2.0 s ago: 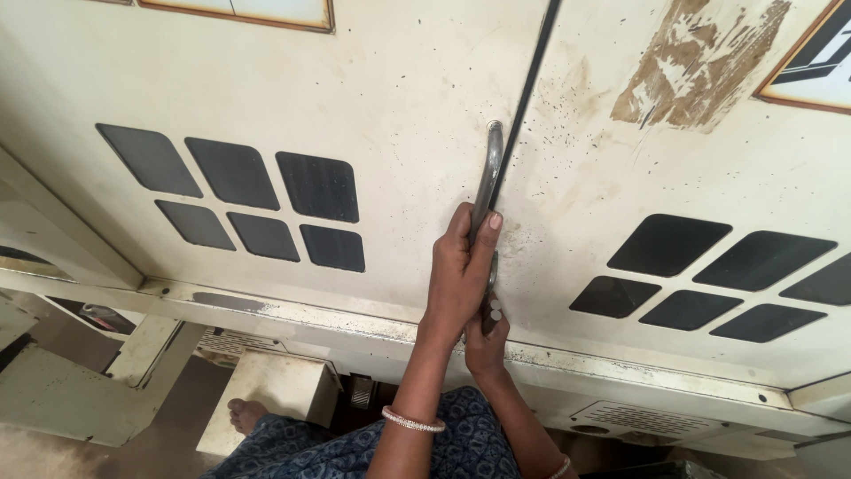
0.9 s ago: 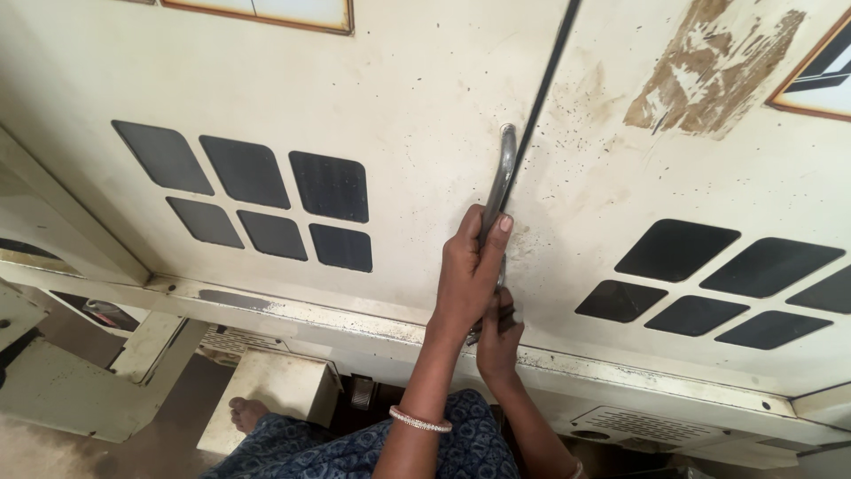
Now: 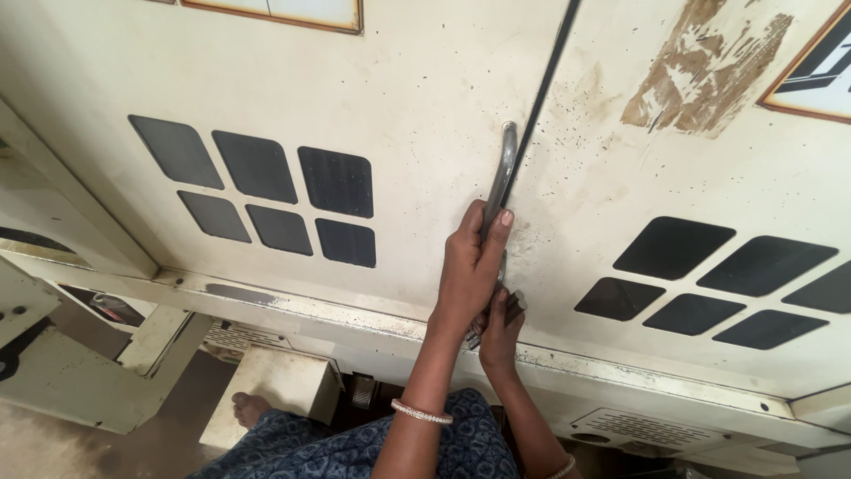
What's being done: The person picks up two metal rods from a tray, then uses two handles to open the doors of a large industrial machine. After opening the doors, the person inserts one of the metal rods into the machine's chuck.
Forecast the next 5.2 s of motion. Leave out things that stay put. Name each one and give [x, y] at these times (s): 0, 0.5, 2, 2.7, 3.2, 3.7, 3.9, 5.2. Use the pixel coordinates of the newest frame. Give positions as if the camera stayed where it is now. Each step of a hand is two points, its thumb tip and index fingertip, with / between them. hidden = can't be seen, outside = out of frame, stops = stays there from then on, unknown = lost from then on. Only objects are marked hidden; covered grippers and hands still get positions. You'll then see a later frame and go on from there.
right hand: [503, 289]/[484, 307] [478, 296]/[472, 297] stops

